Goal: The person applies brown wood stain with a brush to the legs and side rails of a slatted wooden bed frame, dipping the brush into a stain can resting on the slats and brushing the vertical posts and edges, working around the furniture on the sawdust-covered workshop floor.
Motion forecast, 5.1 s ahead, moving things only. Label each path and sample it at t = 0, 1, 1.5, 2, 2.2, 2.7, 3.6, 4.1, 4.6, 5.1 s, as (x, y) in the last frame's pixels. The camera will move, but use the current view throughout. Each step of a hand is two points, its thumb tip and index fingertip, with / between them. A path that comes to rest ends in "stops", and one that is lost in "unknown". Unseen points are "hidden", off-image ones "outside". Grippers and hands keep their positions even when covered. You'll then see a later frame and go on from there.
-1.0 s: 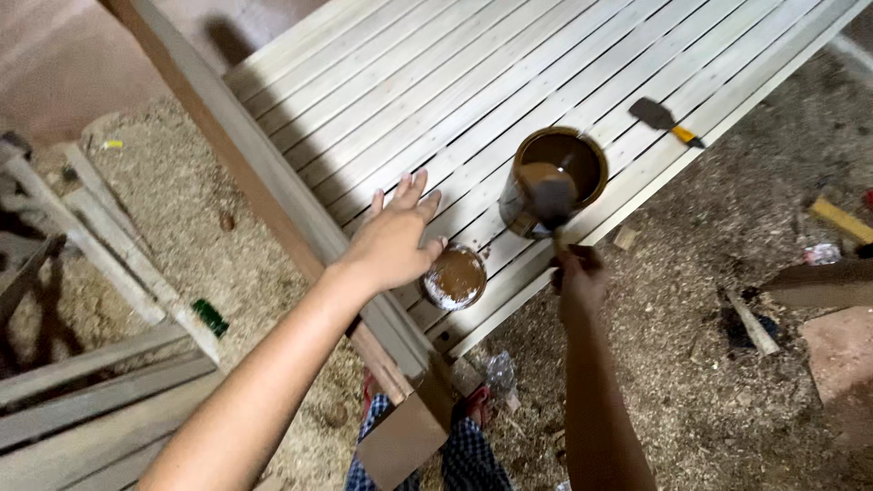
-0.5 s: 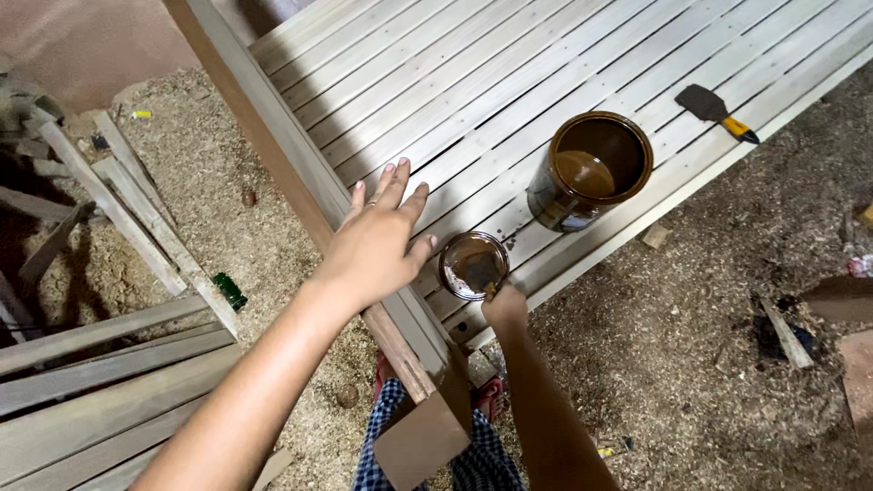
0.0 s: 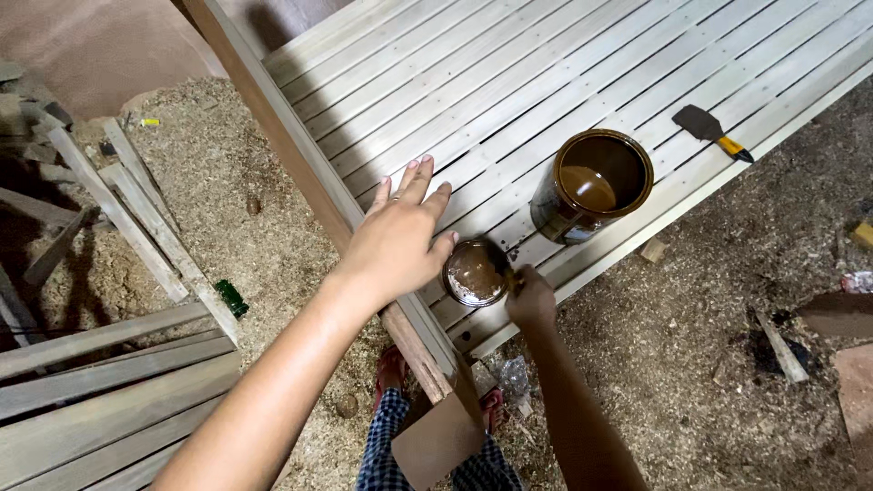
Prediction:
stain-soaked paintbrush with yellow handle: (499, 271) (508, 278) (592, 203) (206, 23) outside outside outside outside (99, 31) outside
left hand: (451, 235)/(443, 186) (414, 226)/(401, 174) (320, 194)/(298, 122) (36, 143)/(4, 73) (14, 114)/outside outside outside outside (215, 23)/(239, 36) outside/(94, 15)
right hand: (510, 274)/(516, 275) (516, 296)/(515, 291) (634, 249)/(617, 248) (238, 80)/(244, 81) (155, 46)/(167, 47) outside outside outside (118, 20)/(124, 32) outside

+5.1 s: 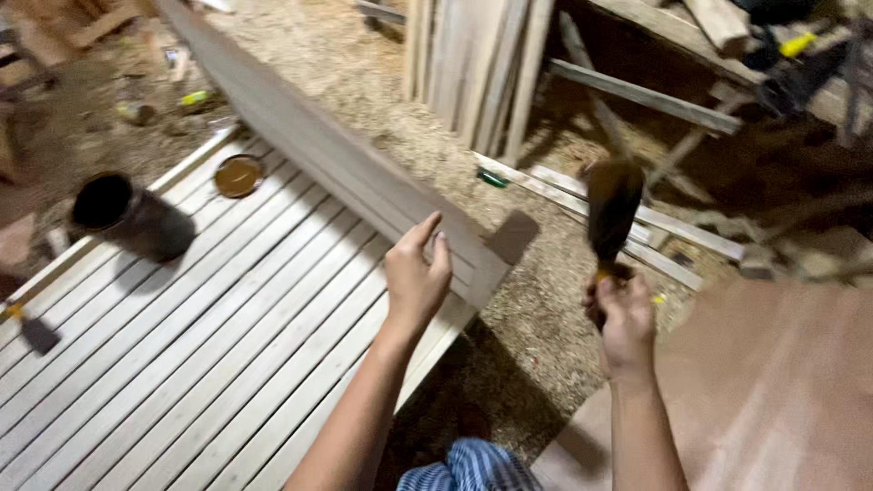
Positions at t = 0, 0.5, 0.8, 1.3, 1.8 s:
stain-soaked paintbrush with yellow handle: (607, 245) (551, 325) (536, 362) (512, 362) (511, 338)
left hand: (439, 233)/(437, 209) (454, 293)/(450, 274) (454, 342)/(456, 322) (478, 390)/(478, 372) (477, 364)/(476, 351)
right hand: (602, 278)/(603, 268) (562, 355)/(558, 350) (538, 388)/(529, 390) (516, 374)/(518, 385) (511, 345)/(515, 339)

